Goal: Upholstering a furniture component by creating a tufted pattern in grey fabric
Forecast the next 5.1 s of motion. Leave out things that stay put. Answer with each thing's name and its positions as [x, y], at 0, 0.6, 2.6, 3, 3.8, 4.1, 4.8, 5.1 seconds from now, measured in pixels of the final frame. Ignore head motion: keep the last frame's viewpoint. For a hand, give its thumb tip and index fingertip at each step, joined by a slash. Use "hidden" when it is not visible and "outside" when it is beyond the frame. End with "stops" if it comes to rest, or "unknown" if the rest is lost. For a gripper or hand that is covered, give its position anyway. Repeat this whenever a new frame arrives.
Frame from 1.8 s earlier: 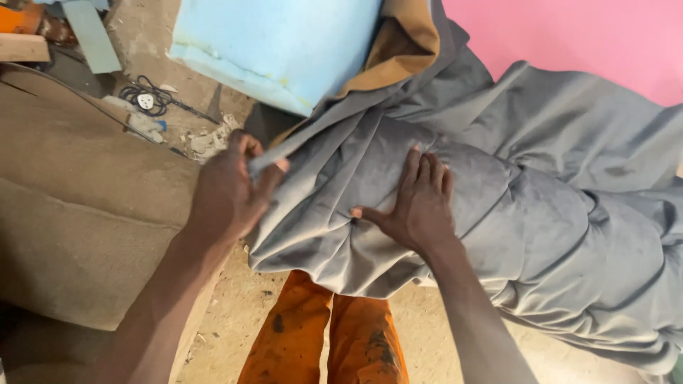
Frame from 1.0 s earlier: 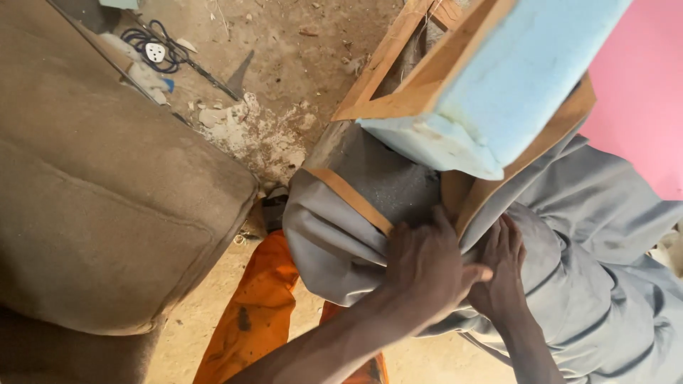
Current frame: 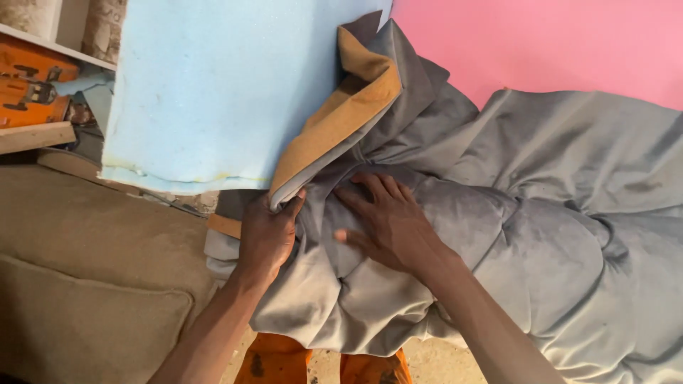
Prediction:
grey velvet fabric with tan backing: [459, 213] [475, 190] [454, 182] [450, 167] [467, 190] [467, 208] stops
left hand: [308, 194]/[301, 195] [283, 220]/[251, 206] unknown
right hand: [338, 238]/[339, 194] [350, 203]/[326, 189] [381, 173]/[383, 165] [359, 150]/[354, 152] [339, 291]/[335, 285] [321, 292]/[341, 276] [335, 295]/[336, 290] [328, 299]/[332, 299]

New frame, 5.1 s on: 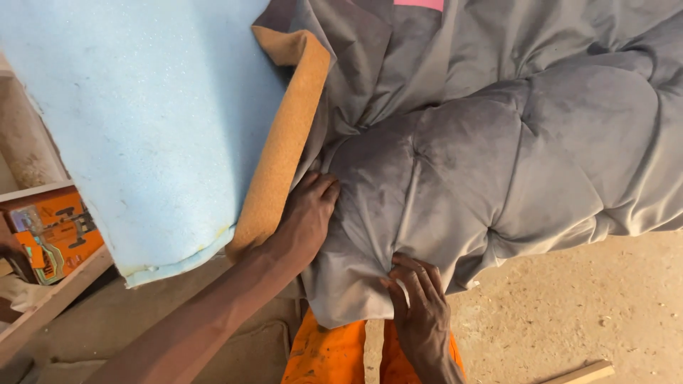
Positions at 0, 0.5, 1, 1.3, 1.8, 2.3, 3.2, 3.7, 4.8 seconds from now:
left hand: [325, 207]/[336, 185] [315, 198]/[340, 183] [347, 217]/[343, 225] [325, 202]/[333, 201] [340, 193]/[330, 187] [335, 236]/[334, 177] [335, 228]/[338, 184] [364, 225]/[341, 173] [349, 199]/[348, 196]
right hand: [385, 280]/[389, 277] [397, 283]/[392, 272] [364, 256]/[367, 256] [389, 268]/[394, 266] [389, 279]/[389, 271] [421, 303]/[404, 299] [384, 287]/[382, 256] [377, 279]/[382, 257] [380, 255]/[381, 245]

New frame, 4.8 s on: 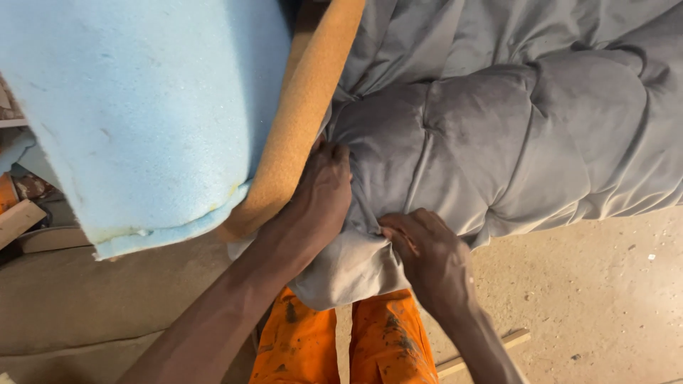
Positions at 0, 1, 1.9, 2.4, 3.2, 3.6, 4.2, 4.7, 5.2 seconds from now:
grey velvet fabric with tan backing: [486, 112] [469, 109] [478, 106] [489, 119] [504, 142] [503, 146] [486, 125] [478, 126] [468, 118]
left hand: [343, 172]/[341, 168] [353, 180]/[340, 192] [376, 221]/[345, 143] [381, 233]/[347, 163] [410, 218]/[400, 226] [407, 221]/[401, 229] [423, 254]/[391, 233] [419, 246]/[390, 222] [445, 254]/[396, 220]
right hand: [385, 231]/[386, 221] [379, 243]/[381, 242] [399, 233]/[387, 218] [424, 179]/[413, 167] [421, 159]/[416, 154] [423, 156]/[417, 156] [421, 157]/[420, 134] [398, 229]/[410, 141] [439, 158]/[426, 109]

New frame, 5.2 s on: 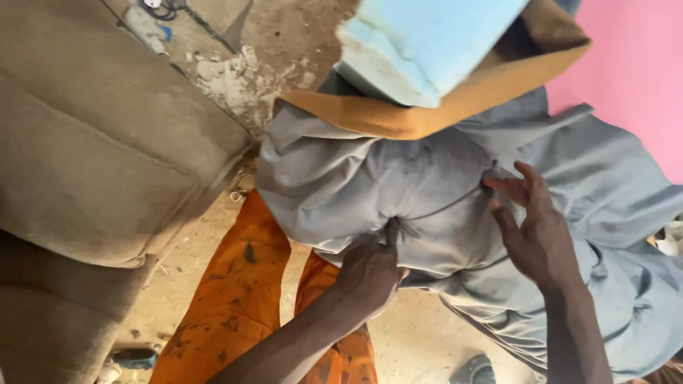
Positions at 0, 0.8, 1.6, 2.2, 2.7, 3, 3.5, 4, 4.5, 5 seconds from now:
grey velvet fabric with tan backing: [518, 197] [494, 183] [509, 198] [502, 187] [493, 190] [473, 185] [531, 195] [513, 200] [523, 205] [513, 206]
left hand: [410, 271]/[395, 219] [389, 266]/[389, 231] [425, 147]/[425, 128] [447, 131]/[411, 127] [434, 126]/[412, 125] [448, 126]/[406, 127] [465, 138]/[455, 113] [415, 148]/[405, 116] [387, 186]/[410, 110] [379, 202]/[414, 115]
right hand: [493, 204]/[515, 166] [438, 164]/[436, 117] [445, 118]/[447, 103] [434, 95]/[438, 95] [444, 100]/[438, 107] [592, 189]/[571, 171] [489, 283]/[478, 274] [349, 242]/[377, 209] [354, 222]/[371, 198] [351, 280]/[358, 266]

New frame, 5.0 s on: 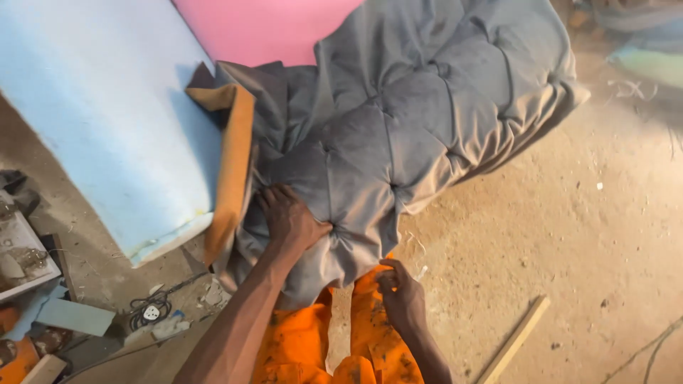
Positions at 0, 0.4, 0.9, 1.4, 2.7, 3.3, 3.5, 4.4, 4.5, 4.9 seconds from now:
grey velvet fabric with tan backing: [374, 128] [369, 131] [372, 135] [357, 139] [339, 163] [334, 168] [342, 161] [317, 178] [319, 174] [314, 169]
left hand: [336, 228]/[279, 184] [330, 231]/[276, 192] [327, 231]/[282, 196] [334, 227]/[285, 189] [343, 308]/[301, 272] [318, 269]/[316, 262] [325, 275]/[318, 270] [185, 329]/[165, 331] [232, 306]/[230, 303] [247, 238]/[240, 239]
right hand: [379, 277]/[375, 265] [355, 271]/[353, 268] [393, 258]/[389, 271] [364, 270]/[370, 269] [350, 257]/[361, 252] [354, 252]/[369, 249] [372, 244]/[382, 239] [338, 254]/[339, 240] [339, 251]/[338, 239] [270, 224]/[262, 222]

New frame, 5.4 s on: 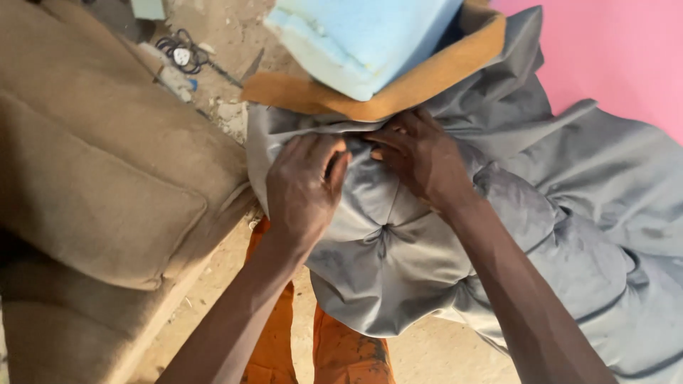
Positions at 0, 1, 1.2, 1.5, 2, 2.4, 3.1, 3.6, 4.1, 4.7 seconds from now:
grey velvet fabric with tan backing: [491, 203] [490, 205] [485, 201] [472, 198] [477, 195] [445, 191] [442, 194] [457, 198] [470, 197] [479, 200]
left hand: [350, 151]/[342, 148] [330, 164]/[317, 173] [330, 166]/[314, 174] [322, 177]/[310, 178] [319, 181]/[308, 177] [314, 199]/[305, 182] [313, 181]/[309, 173] [311, 181]/[304, 186] [317, 191]/[316, 183] [327, 170]/[319, 175]
right hand: [371, 151]/[368, 136] [384, 140]/[385, 135] [386, 137]/[392, 133] [393, 135]/[399, 131] [409, 152]/[407, 141] [370, 166]/[372, 141] [350, 155]/[358, 148] [353, 156]/[375, 139] [374, 151]/[381, 132] [378, 147]/[379, 143]

